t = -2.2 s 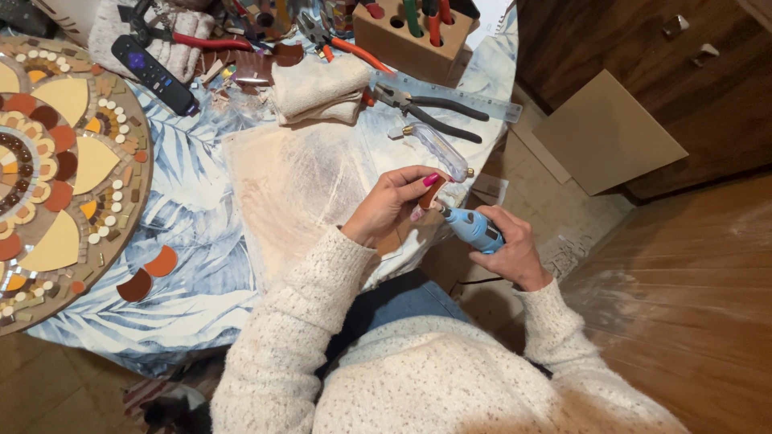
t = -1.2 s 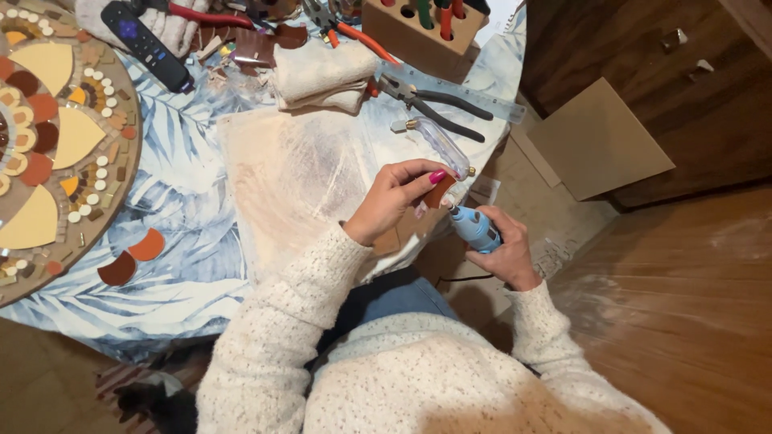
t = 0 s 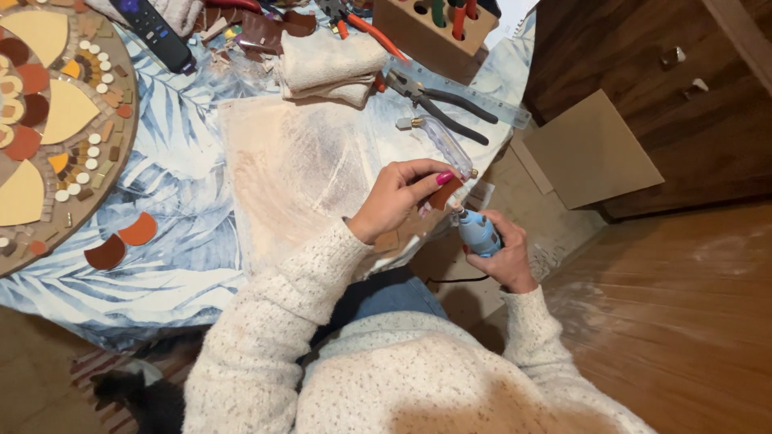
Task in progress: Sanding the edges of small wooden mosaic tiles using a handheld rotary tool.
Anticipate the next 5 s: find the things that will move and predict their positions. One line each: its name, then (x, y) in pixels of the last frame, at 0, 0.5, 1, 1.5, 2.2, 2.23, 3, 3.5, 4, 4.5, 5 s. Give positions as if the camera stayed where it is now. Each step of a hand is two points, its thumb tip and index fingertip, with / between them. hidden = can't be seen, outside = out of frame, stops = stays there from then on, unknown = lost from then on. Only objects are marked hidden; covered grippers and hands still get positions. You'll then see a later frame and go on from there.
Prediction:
reddish-brown scale-shaped mosaic tile: (444, 190) (444, 192) (444, 172) (457, 182) (448, 202) stops
light blue rotary tool: (478, 233) (483, 231) (495, 222) (495, 225) (476, 237) (476, 237) (488, 230) stops
left hand: (442, 178)/(456, 175) (441, 180)/(452, 173) (444, 183)/(442, 169) (448, 187)/(450, 170) (441, 189)/(455, 185) (441, 189)/(455, 186) (442, 192)/(454, 189) stops
right hand: (466, 247)/(476, 216) (467, 245)/(479, 219) (475, 236)/(489, 216) (478, 237)/(494, 219) (463, 248)/(474, 220) (463, 248)/(474, 220) (469, 239)/(486, 213) stops

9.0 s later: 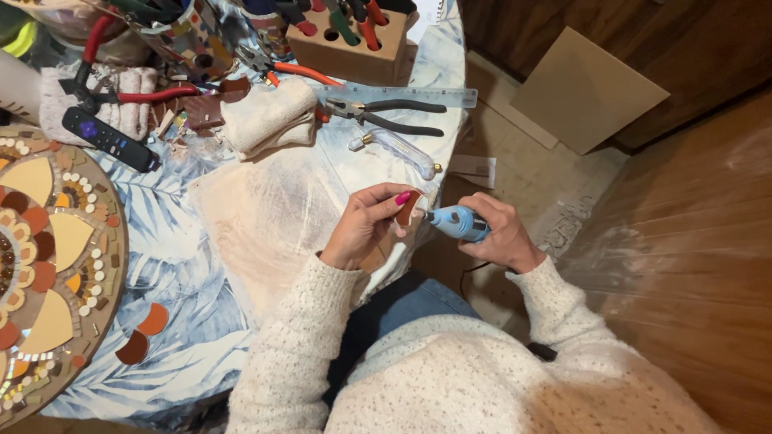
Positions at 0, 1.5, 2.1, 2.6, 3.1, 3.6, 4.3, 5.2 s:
light blue rotary tool: (458, 223) (461, 223) (462, 220) (471, 214) (474, 210) (465, 216) (468, 220) (468, 233)
left hand: (399, 200)/(413, 191) (399, 201)/(412, 193) (398, 200)/(412, 192) (397, 194)/(403, 184) (397, 196)/(397, 186) (402, 202)/(411, 188) (405, 207)/(415, 196) (402, 207)/(412, 195)
right hand: (462, 240)/(462, 205) (464, 239)/(463, 205) (464, 238)/(464, 202) (466, 239)/(467, 202) (468, 230)/(473, 195) (458, 235)/(460, 201) (460, 240)/(459, 206) (465, 252)/(456, 219)

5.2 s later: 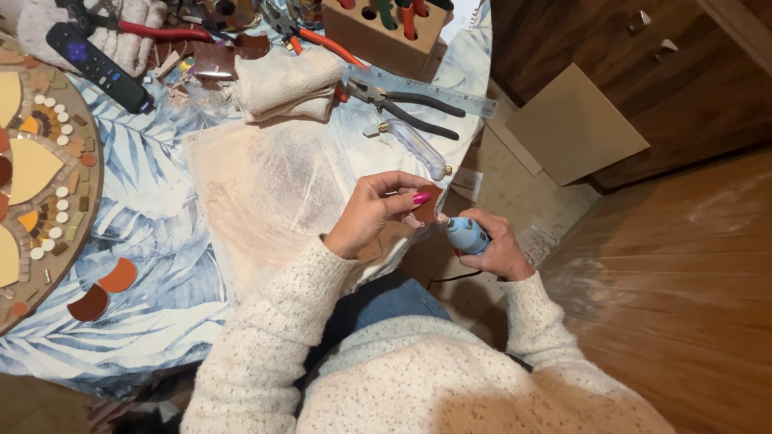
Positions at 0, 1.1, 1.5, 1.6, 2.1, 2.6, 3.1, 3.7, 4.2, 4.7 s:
right hand: (459, 253)/(458, 220) (458, 255)/(457, 222) (450, 250)/(450, 220) (448, 251)/(448, 221) (445, 253)/(444, 221) (445, 254)/(444, 222) (446, 251)/(444, 219) (445, 249)/(446, 216) stops

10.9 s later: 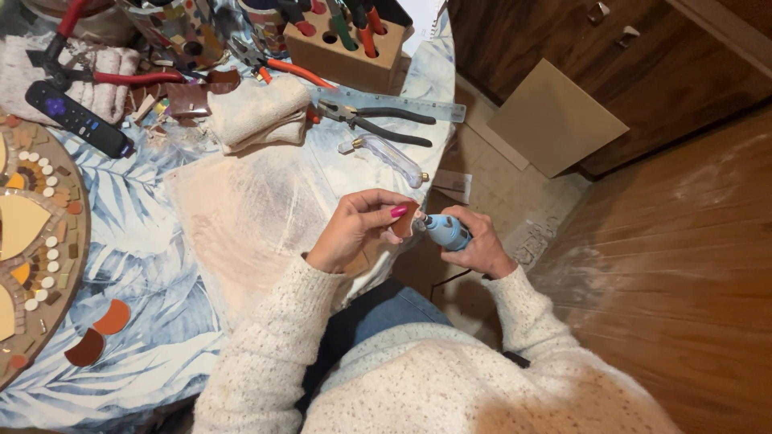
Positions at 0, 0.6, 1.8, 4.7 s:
reddish-brown scale-shaped mosaic tile: (404, 219) (403, 218) (402, 218) (403, 200)
light blue rotary tool: (448, 231) (447, 230) (447, 227) (451, 208)
left hand: (396, 210)/(408, 203) (395, 209)/(407, 202) (394, 208)/(405, 201) (391, 198)/(405, 187)
right hand: (442, 248)/(443, 215) (443, 248)/(443, 214) (441, 246)/(443, 212) (446, 230)/(452, 193)

